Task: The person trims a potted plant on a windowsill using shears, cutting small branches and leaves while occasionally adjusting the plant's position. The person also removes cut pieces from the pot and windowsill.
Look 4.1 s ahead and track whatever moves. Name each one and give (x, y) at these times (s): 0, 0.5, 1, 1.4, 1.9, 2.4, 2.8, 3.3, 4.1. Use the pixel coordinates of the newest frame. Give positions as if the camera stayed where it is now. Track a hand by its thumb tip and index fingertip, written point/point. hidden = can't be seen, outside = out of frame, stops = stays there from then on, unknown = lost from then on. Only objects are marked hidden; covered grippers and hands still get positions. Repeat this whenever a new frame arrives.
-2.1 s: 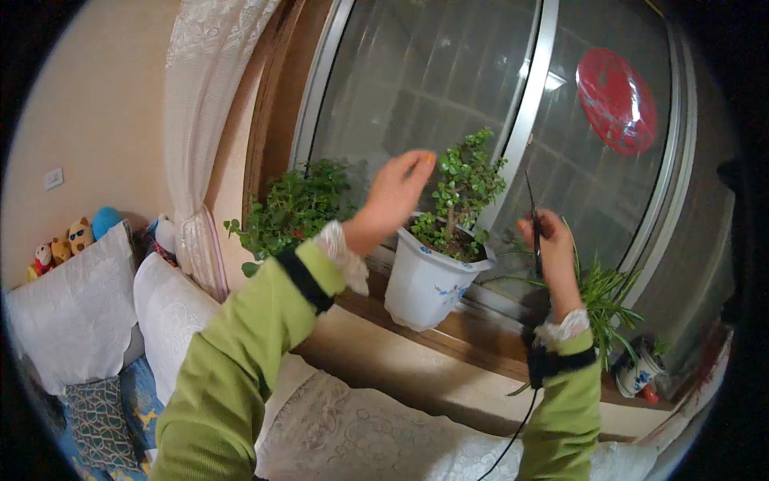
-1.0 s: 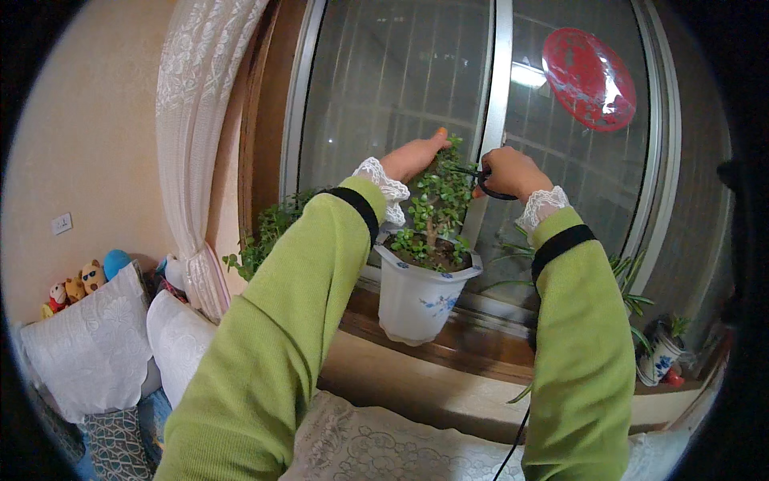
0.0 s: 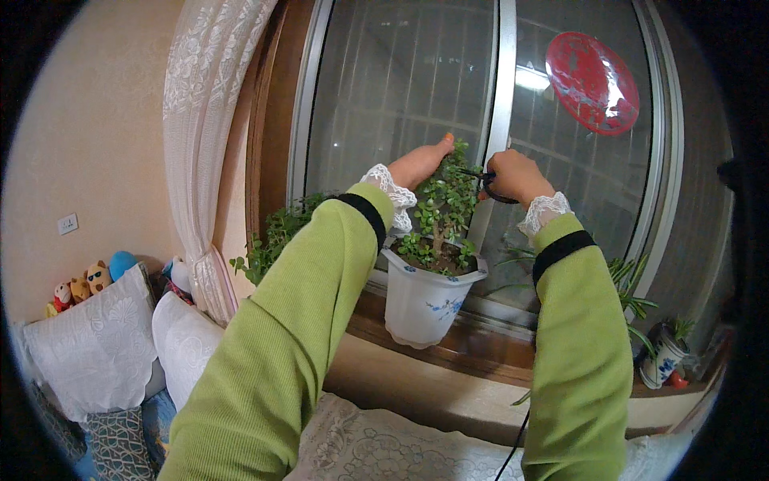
black pruning shears: (487, 180) (482, 184) (499, 176) (532, 171) (542, 201) (520, 211) (507, 211) (500, 212) (503, 206)
left hand: (454, 132)/(456, 152) (452, 134)/(453, 154) (444, 131)/(449, 149) (398, 196)/(387, 177) (415, 363)/(408, 332) (415, 381)/(401, 346) unknown
right hand: (485, 198)/(496, 176) (485, 194)/(492, 177) (493, 191)/(506, 173) (518, 176)/(533, 165) (522, 198)/(540, 211) (497, 206)/(518, 222) (482, 204)/(507, 222) (475, 207)/(500, 220) (480, 204)/(498, 213)

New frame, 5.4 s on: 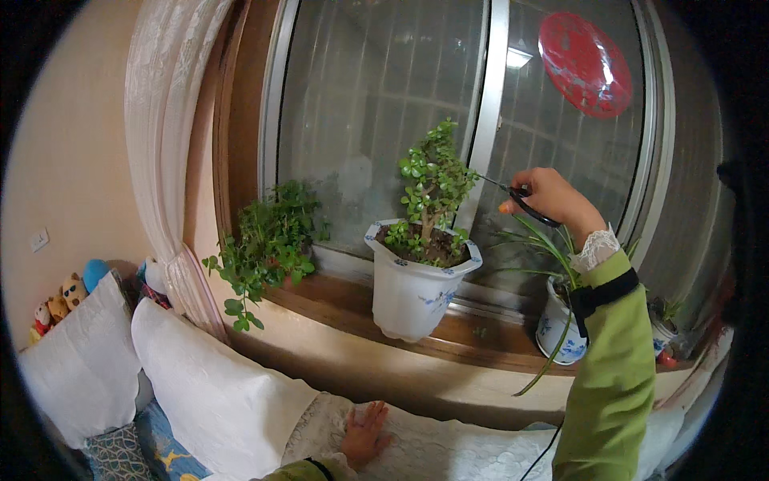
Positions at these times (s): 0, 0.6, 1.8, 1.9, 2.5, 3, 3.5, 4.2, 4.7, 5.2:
black pruning shears: (517, 196) (513, 193) (509, 188) (509, 188) (517, 184) (512, 159) (518, 168) (499, 160) (515, 167) (511, 171)
right hand: (504, 209)/(518, 196) (503, 206)/(514, 190) (500, 201)/(514, 186) (500, 201)/(514, 186) (500, 194)/(515, 185) (492, 151)/(508, 172) (507, 180)/(524, 165) (490, 170)/(506, 161) (497, 171)/(518, 173) (490, 176)/(507, 178)

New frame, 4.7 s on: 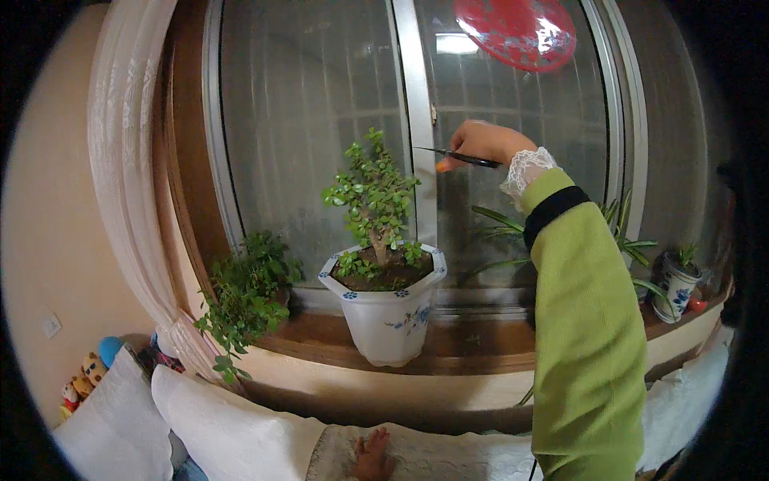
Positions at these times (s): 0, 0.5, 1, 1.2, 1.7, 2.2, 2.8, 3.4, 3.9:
black pruning shears: (459, 156) (456, 163) (438, 167) (432, 168) (424, 168) (416, 166) stops
left hand: (398, 456)/(385, 433) (398, 461)/(384, 435) (397, 458)/(386, 435) (398, 457)/(386, 434) (401, 456)/(390, 433) (400, 457)/(389, 433) (402, 455)/(392, 432) (398, 455)/(386, 431) (329, 267)/(327, 230)
right hand: (438, 168)/(466, 162) (430, 176)/(457, 171) (424, 182)/(445, 166) (420, 188)/(433, 164) (418, 185)/(422, 167) (418, 187)/(420, 161) (415, 179)/(416, 162) (415, 168)/(413, 160) (419, 173)/(418, 159)

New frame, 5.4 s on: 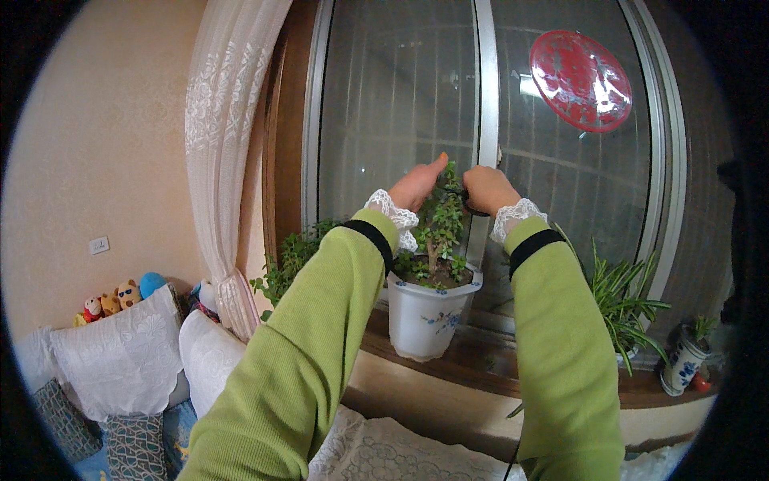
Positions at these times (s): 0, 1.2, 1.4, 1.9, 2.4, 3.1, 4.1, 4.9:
black pruning shears: (464, 196) (446, 220) (434, 230) (440, 239) (435, 239) (441, 246) (450, 250) (457, 245)
small green plant cutting: hidden (391, 236) (400, 245) (417, 243) (420, 249) (430, 255) (434, 259) (438, 256)
left hand: (447, 153)/(447, 168) (388, 240)/(396, 227) (401, 245)/(408, 232) (419, 248)/(418, 228) (429, 252)/(429, 253) (434, 254)/(434, 257) stops
right hand: (471, 200)/(472, 190) (441, 228)/(446, 210) (426, 244)/(432, 227) (439, 248)/(435, 232) (439, 254)/(435, 232) (444, 255)/(440, 239) (440, 258)/(442, 240) (452, 256)/(449, 239)

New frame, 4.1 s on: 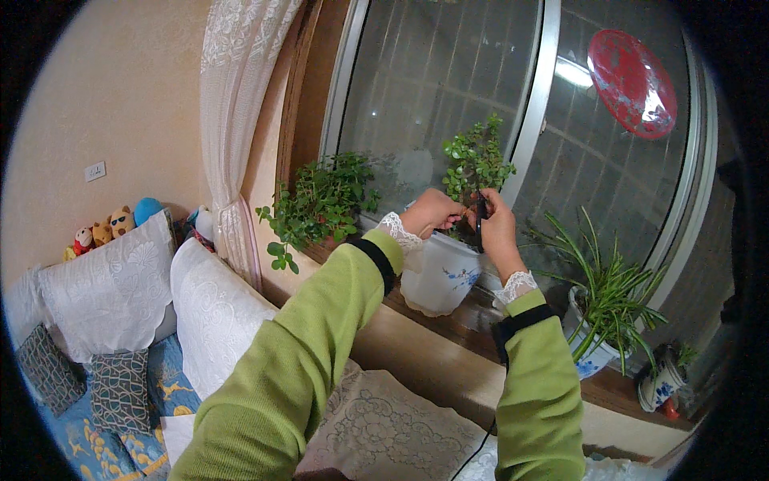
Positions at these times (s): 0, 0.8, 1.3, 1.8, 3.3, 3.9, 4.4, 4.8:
black pruning shears: (481, 207) (487, 203) (487, 210) (475, 208) (501, 221) (494, 241) (493, 243) (489, 243)
small green plant cutting: (464, 213) (468, 210) (461, 207) (465, 213) (416, 176) (418, 177) (429, 180) hidden
left hand: (466, 208)/(458, 216) (469, 206)/(462, 217) (460, 204)/(455, 215) (465, 208)/(460, 215) (428, 185)/(423, 187) (427, 189)/(421, 185) (432, 193)/(428, 187) (434, 202)/(435, 188)
right hand: (470, 213)/(474, 195) (480, 214)/(480, 196) (477, 217)/(483, 201) (470, 215)/(473, 198) (497, 230)/(505, 210) (486, 244)/(499, 229) (486, 242)/(497, 233) (476, 250)/(495, 234)

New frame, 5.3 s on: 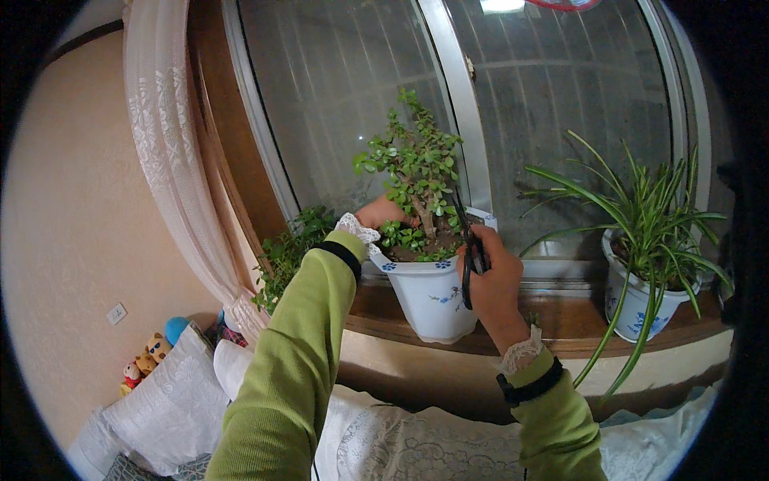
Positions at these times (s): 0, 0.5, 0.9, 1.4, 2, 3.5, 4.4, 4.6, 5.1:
black pruning shears: (470, 247) (469, 246) (469, 245) (468, 245) (476, 241) (497, 120) (488, 124) (485, 124) (480, 127)
left hand: (419, 223)/(421, 208) (419, 222)/(418, 207) (419, 223)/(416, 208) (419, 221)/(417, 208) (384, 195)/(383, 190) (483, 293)/(456, 249) stops
right hand: (463, 255)/(471, 228) (462, 255)/(470, 228) (463, 253)/(471, 228) (462, 255)/(471, 227) (466, 252)/(474, 226) (484, 136)/(500, 112) (473, 142)/(486, 120) (469, 142)/(486, 121) (465, 145)/(482, 125)

